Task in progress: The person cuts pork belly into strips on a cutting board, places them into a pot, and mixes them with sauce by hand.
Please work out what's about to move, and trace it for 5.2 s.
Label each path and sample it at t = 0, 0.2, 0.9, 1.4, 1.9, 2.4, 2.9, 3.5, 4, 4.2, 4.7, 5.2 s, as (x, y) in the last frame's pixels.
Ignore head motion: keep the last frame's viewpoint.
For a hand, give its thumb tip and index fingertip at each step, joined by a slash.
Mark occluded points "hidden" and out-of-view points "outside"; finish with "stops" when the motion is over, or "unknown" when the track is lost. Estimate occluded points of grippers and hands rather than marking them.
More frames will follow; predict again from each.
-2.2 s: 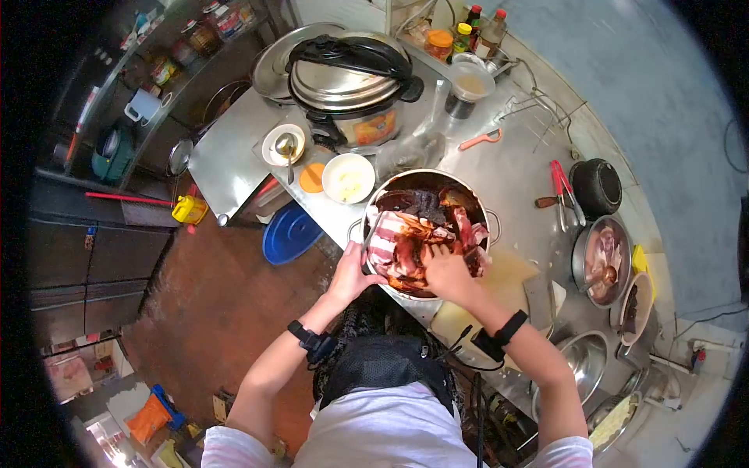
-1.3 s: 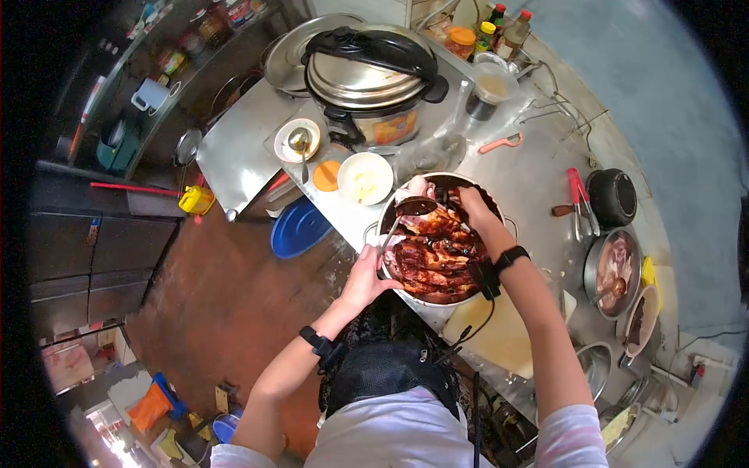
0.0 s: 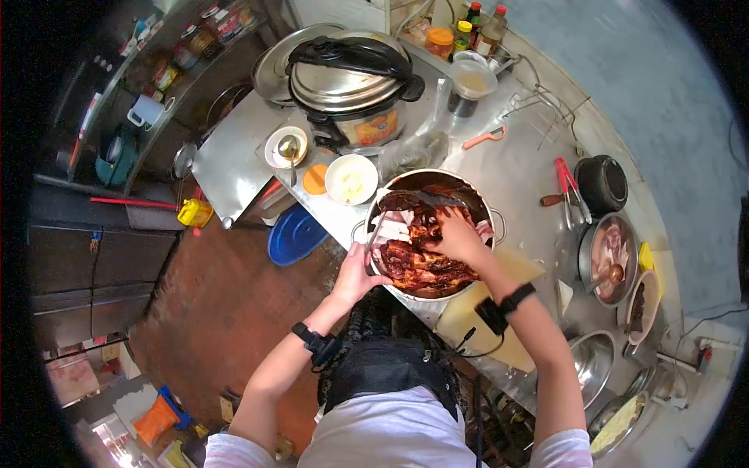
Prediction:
left hand: (389, 283)/(369, 258) (391, 284)/(373, 254) (390, 282)/(374, 246) (389, 283)/(374, 251) (389, 283)/(375, 247) (389, 281)/(375, 247) (393, 281)/(377, 249) (394, 280)/(377, 248) (393, 279)/(378, 247) (393, 280)/(377, 248) (392, 280)/(380, 246) (392, 280)/(374, 252)
right hand: (427, 237)/(437, 203) (418, 246)/(425, 221) (434, 240)/(445, 221) (448, 218)/(444, 194) (441, 247)/(435, 211) (425, 237)/(428, 211) (447, 192)/(455, 191) (423, 220)/(426, 215) (461, 243)/(471, 221) (435, 235)/(442, 211) (433, 283)/(421, 253) (419, 271)/(406, 258)

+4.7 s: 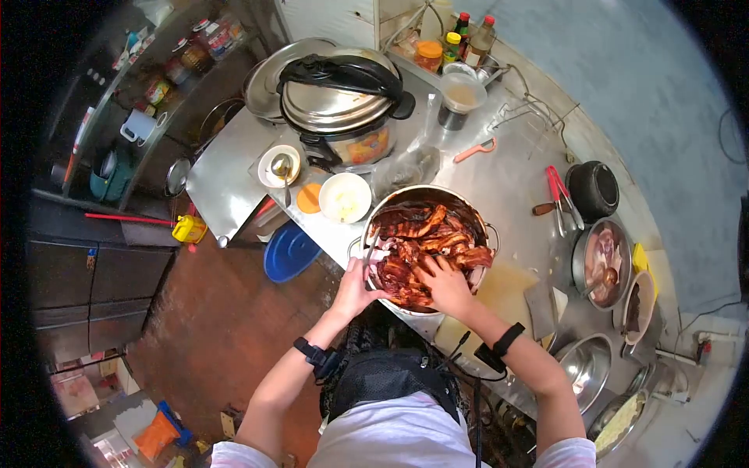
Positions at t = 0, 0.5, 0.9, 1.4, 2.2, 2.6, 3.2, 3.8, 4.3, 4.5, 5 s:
left hand: (389, 297)/(375, 263) (389, 296)/(370, 270) (388, 295)/(370, 263) (389, 295)/(372, 259) (387, 296)/(375, 253) (387, 295)/(373, 256) (389, 292)/(373, 254) (389, 295)/(364, 273) (387, 290)/(363, 269) (388, 287)/(364, 267) (391, 276)/(366, 269)
right hand: (429, 297)/(416, 268) (415, 286)/(401, 274) (418, 286)/(415, 258) (433, 240)/(441, 216) (456, 255)/(465, 230) (422, 256)/(422, 249) (444, 257)/(434, 223) (387, 279)/(379, 254) (381, 267)/(382, 230) (425, 261)/(434, 219) (429, 234)/(432, 200)

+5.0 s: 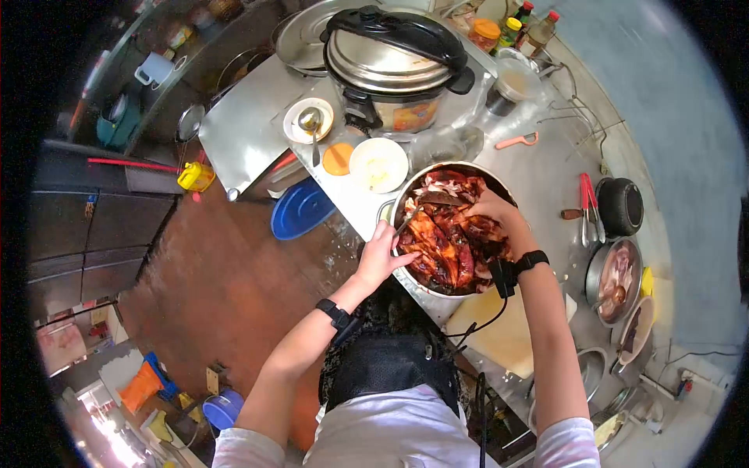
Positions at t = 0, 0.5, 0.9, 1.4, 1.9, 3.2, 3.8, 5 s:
metal skimmer ladle: (429, 200) (428, 197) (426, 199) (426, 198) (428, 200) (437, 231) (432, 224) (435, 222)
left hand: (417, 256)/(392, 245) (414, 256)/(389, 248) (412, 249)/(391, 245) (405, 244)/(391, 246) stops
right hand: (460, 217)/(466, 183) (478, 234)/(472, 206) (469, 275)/(475, 233) (454, 280)/(450, 256) (431, 289)/(426, 277) (485, 195)/(476, 193) (444, 238)/(450, 218) (463, 186)/(460, 183)

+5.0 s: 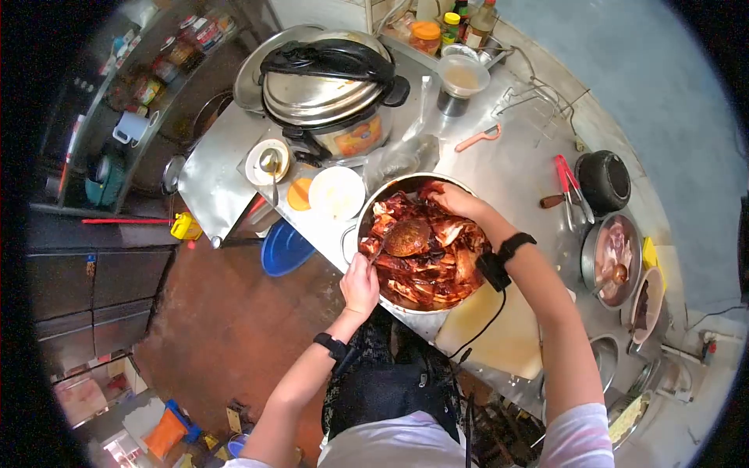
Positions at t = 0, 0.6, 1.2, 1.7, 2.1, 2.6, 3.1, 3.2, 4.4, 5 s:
metal skimmer ladle: (401, 240) (403, 238) (404, 237) (406, 236) (404, 234) (406, 234) (402, 236) (403, 233) (407, 229) (392, 224)
right hand: (428, 196)/(426, 194) (455, 273)/(455, 265) (459, 301)/(448, 277) (448, 286)/(430, 272) (470, 279)/(482, 255) (465, 237)/(464, 233) (447, 234)/(443, 222) (445, 244)/(444, 223) (413, 293)/(405, 265) (398, 281)/(395, 266)

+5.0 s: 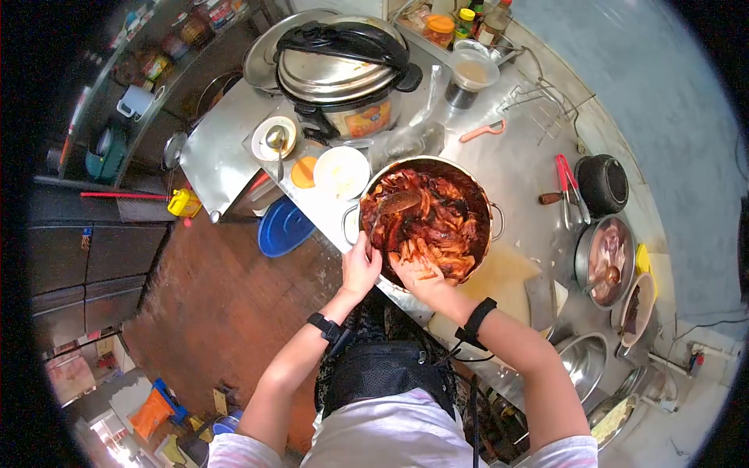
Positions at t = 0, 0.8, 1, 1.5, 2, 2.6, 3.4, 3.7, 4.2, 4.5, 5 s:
metal skimmer ladle: (394, 206) (400, 210) (404, 223) (410, 221) (405, 218) (406, 218) (410, 218) (412, 220) (406, 211) stops
right hand: (396, 263)/(393, 248) (430, 212)/(436, 190) (396, 190)/(412, 182) (403, 199)/(408, 193) (456, 243)/(455, 215) (420, 289)/(419, 258) (447, 212)/(451, 197) (426, 171)/(420, 178) (413, 260)/(405, 218) (432, 283)/(417, 243) (428, 289)/(413, 283)

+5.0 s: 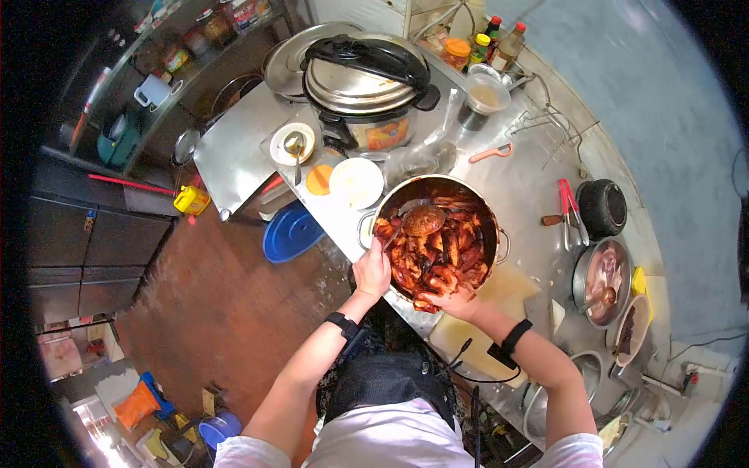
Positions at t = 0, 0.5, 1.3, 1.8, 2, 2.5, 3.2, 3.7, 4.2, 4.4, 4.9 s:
right hand: (432, 301)/(418, 293) (420, 299)/(406, 285) (448, 266)/(449, 242) (441, 198)/(442, 196) (437, 205)/(438, 202) (439, 278)/(442, 244) (426, 285)/(415, 275) (481, 287)/(484, 258) (459, 285)/(446, 272) (459, 294)/(453, 280) (438, 284)/(439, 269)

